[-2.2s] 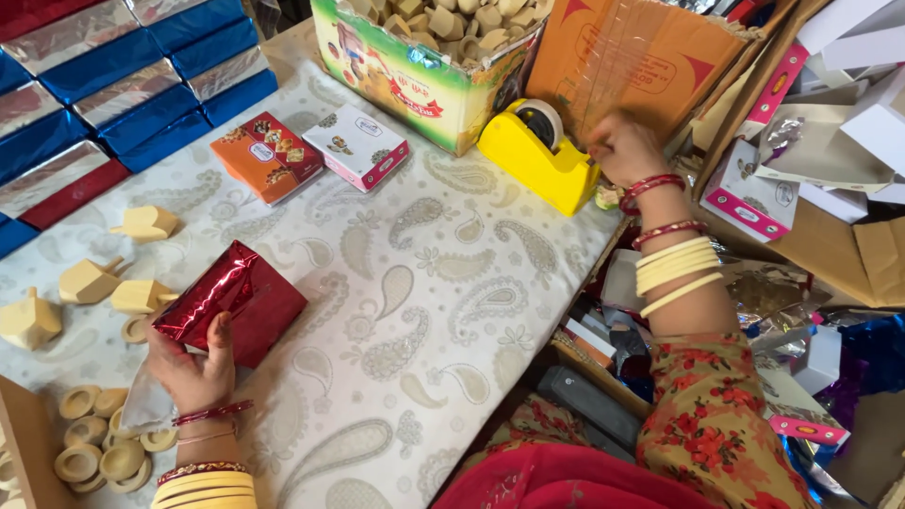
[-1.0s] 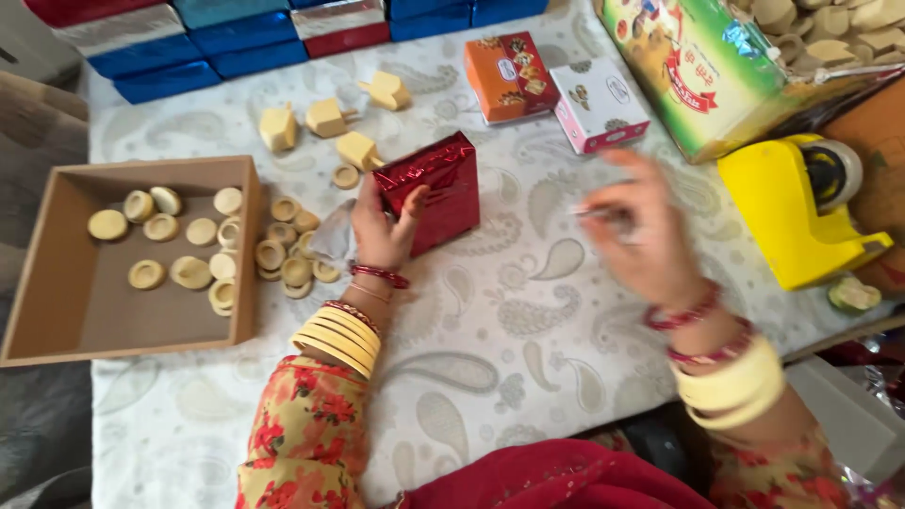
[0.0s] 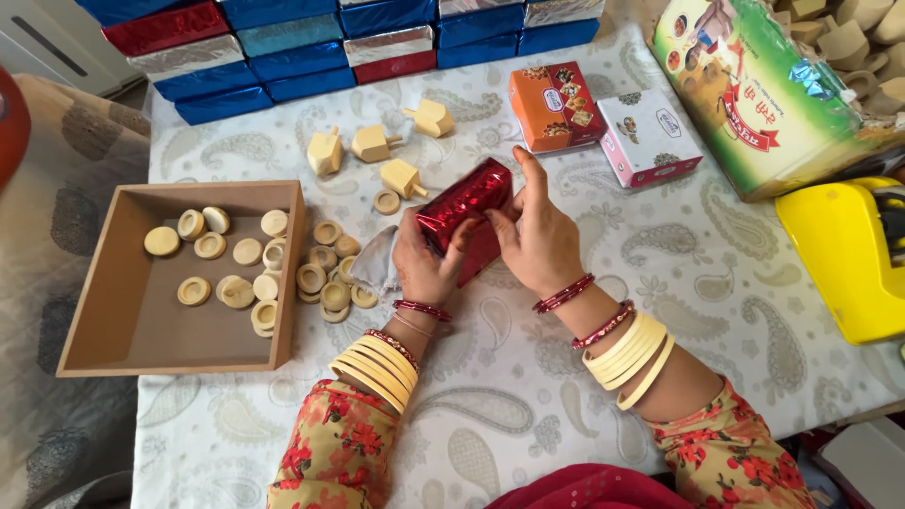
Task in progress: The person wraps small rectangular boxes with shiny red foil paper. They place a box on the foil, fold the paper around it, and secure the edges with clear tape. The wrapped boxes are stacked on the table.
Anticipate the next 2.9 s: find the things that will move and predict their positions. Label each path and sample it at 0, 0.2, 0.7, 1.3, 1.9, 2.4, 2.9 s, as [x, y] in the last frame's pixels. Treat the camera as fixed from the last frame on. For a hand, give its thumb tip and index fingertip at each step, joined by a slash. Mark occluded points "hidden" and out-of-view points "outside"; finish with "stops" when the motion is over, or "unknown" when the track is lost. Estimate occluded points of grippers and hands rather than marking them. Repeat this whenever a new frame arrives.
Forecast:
red foil-wrapped box: [467, 215] [461, 212] [471, 225] [477, 202] [476, 216] [468, 223] [465, 178]
left hand: [471, 225]/[437, 212] [457, 214]/[429, 206] [459, 225]/[441, 212] [404, 221]/[394, 177] [431, 225]/[413, 199] [439, 220]/[394, 204] [425, 218]/[399, 195]
right hand: [492, 214]/[526, 148] [494, 213]/[534, 147] [490, 225]/[489, 184] [481, 239]/[495, 189] [527, 176]/[519, 153] [510, 199]/[525, 215] [519, 181]/[520, 155]

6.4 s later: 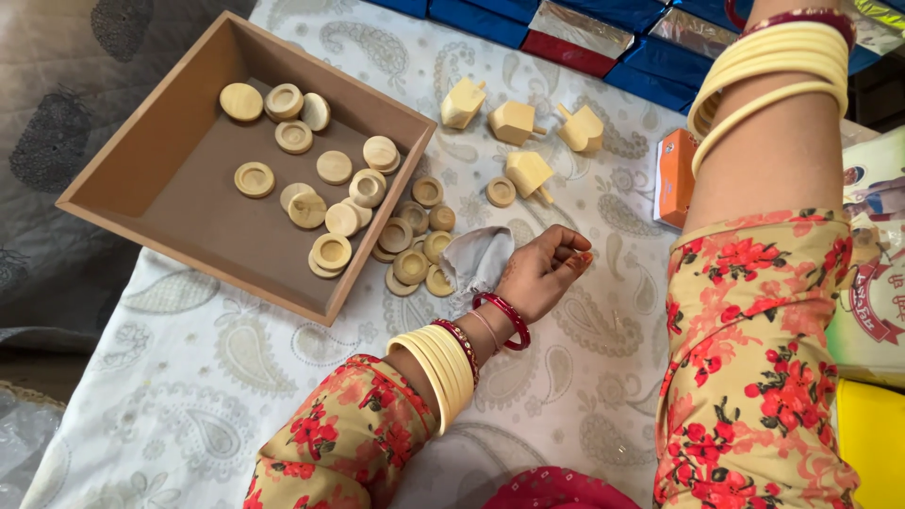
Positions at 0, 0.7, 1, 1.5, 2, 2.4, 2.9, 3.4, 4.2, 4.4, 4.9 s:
white and pink small box: [776, 279] [776, 279] [776, 279] [787, 278] [669, 367] [632, 361] stops
left hand: [586, 256]/[583, 248] [580, 266]/[592, 257] [593, 265]/[596, 258] [587, 260]/[591, 247] [601, 287]/[606, 274] [611, 295]/[611, 284] [596, 282]/[596, 271] [588, 272]/[590, 262] [598, 279]/[599, 265] [597, 273]/[599, 262] [607, 285]/[609, 272]
right hand: [684, 28]/outside [624, 361]/[625, 331] [702, 386]/[725, 366] [739, 310]/[796, 292] [712, 445]/[721, 407] outside outside outside outside outside outside

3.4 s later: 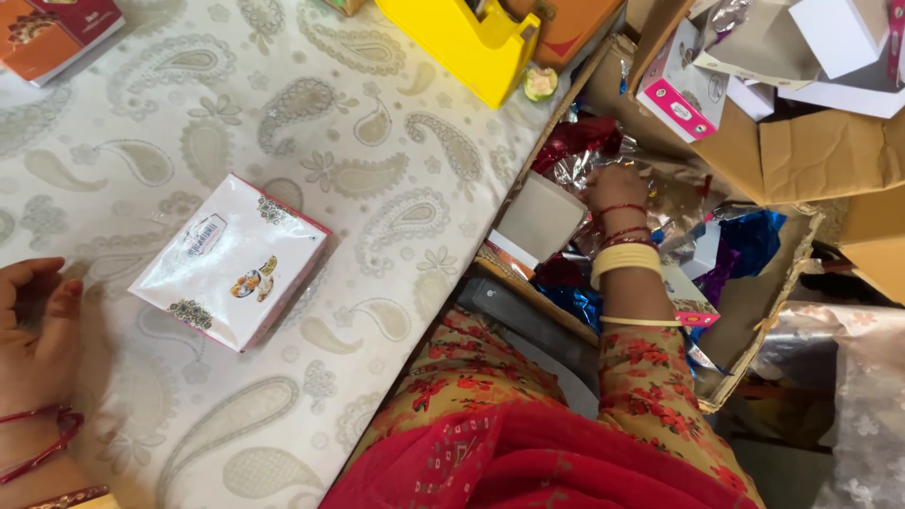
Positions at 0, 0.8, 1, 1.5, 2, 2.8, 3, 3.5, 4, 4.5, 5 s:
red foil sheet with silver back: hidden hidden hidden hidden [253, 174] [81, 238] [91, 205] [125, 205] [93, 226] [128, 208] [129, 222]
silver holographic foil sheet: [665, 195] [654, 189] [595, 168] [594, 146] [520, 222] stops
left hand: [67, 292]/[55, 282] [74, 289]/[55, 280] [71, 282]/[56, 273] [88, 279]/[67, 273] [311, 322]/[189, 237] outside outside outside outside outside/[1, 284] outside
right hand: [583, 188]/[593, 175] [569, 158]/[564, 141] [633, 159]/[645, 131] [641, 134]/[643, 128] [259, 236]/[208, 175] [111, 139]/[66, 80] [143, 96]/[101, 32] [177, 89]/[123, 4] [142, 234]/[62, 185] [212, 187]/[150, 139] [206, 158]/[160, 147]

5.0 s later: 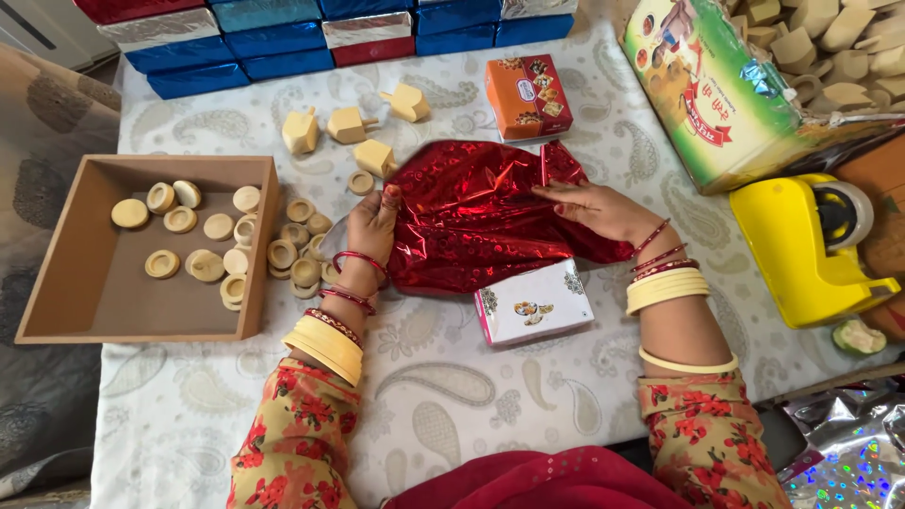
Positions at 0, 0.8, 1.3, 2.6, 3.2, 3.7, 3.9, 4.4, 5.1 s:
white and pink small box: [533, 303] [533, 303] [533, 303] [533, 303] [533, 303] [533, 303] [533, 303] [547, 302] [418, 265]
red foil sheet with silver back: [484, 216] [556, 211] [611, 171] [759, 121] outside [635, 114] [554, 105] [569, 148] [502, 205]
red foil sheet: hidden [500, 304] [498, 249] [537, 227] [636, 268] [611, 286] [728, 288] stops
left hand: [394, 188]/[403, 199] [459, 224]/[447, 225] [426, 217]/[428, 220] [448, 233]/[447, 216] [626, 389]/[619, 304] [663, 475]/[672, 396] [647, 421]/[658, 381] [522, 356]/[529, 264] [417, 316]/[403, 235]
right hand: [555, 211]/[535, 189] [497, 250]/[495, 227] [662, 152]/[660, 149] [788, 133]/[788, 146] outside [694, 34]/[683, 76] [551, 152]/[557, 153] [565, 144]/[548, 150] [520, 218]/[498, 200]

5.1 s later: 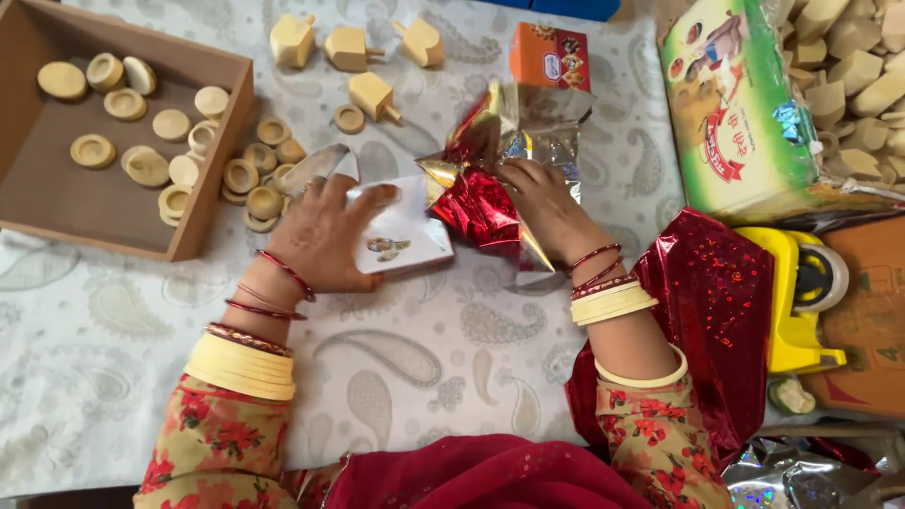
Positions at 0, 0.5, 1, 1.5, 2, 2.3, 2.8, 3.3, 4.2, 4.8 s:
white and pink small box: [397, 226] [387, 185] [573, 352] [487, 332] [462, 233] [453, 246] [455, 250] [451, 241] [492, 187] [529, 205]
red foil sheet with silver back: [502, 184] [479, 228] [481, 222] [464, 220] [488, 279] [483, 227] [481, 216] [476, 221] [513, 149] [529, 256]
left hand: [384, 281]/[389, 190] [367, 255]/[338, 141] [476, 386]/[555, 271] [436, 366]/[502, 288] [438, 297]/[453, 201] [433, 292]/[445, 200] [437, 291]/[431, 204] [418, 280]/[424, 198] [429, 269]/[431, 263] [461, 329]/[470, 275]
right hand: [517, 201]/[499, 176] [432, 279]/[416, 236] [452, 281]/[432, 247] [476, 240]/[476, 237] [501, 210]/[493, 187] [516, 193]/[499, 179] [474, 230]/[482, 208] [475, 231]/[488, 193] [537, 178]/[534, 166] [570, 182]/[568, 169]

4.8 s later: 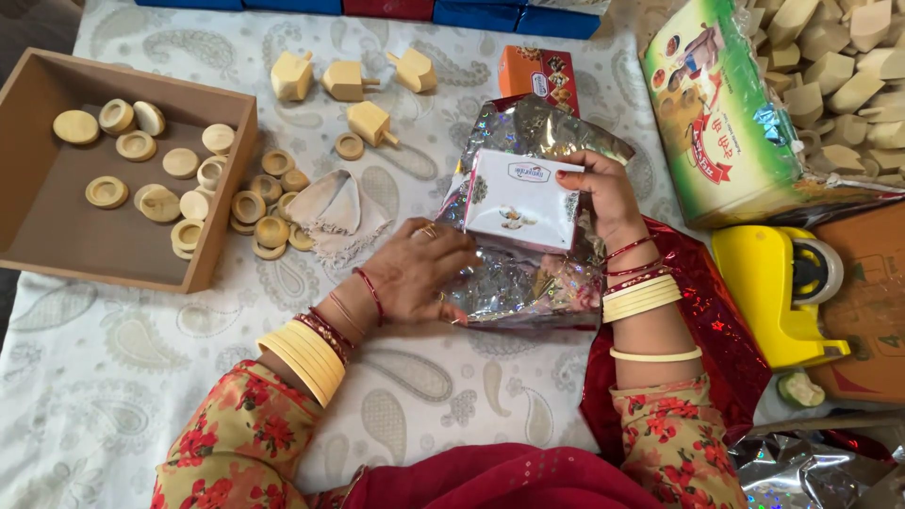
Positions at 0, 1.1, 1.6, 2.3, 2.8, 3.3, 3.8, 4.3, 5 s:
white and pink small box: [523, 201] [494, 208] [485, 230] [471, 297] [477, 298] [476, 292] [477, 261] [461, 249] [444, 259]
red foil sheet with silver back: [526, 247] [506, 258] [509, 218] [472, 349] [469, 323] [473, 289] [478, 271] [473, 256] [463, 267]
left hand: [464, 321]/[470, 269] [471, 359]/[476, 304] [467, 274]/[467, 262] [467, 320]/[450, 286] [445, 281]/[446, 268] [467, 445]/[475, 410] [451, 297]/[425, 281] [439, 266]/[414, 254] [496, 389]/[492, 380]
right hand: [561, 177]/[558, 164] [518, 189]/[526, 161] [501, 240]/[493, 205] [541, 411]/[494, 354] [476, 451]/[478, 409] [489, 288]/[478, 289] [523, 264]/[499, 246] [488, 314]/[473, 293] [492, 288]/[473, 278]

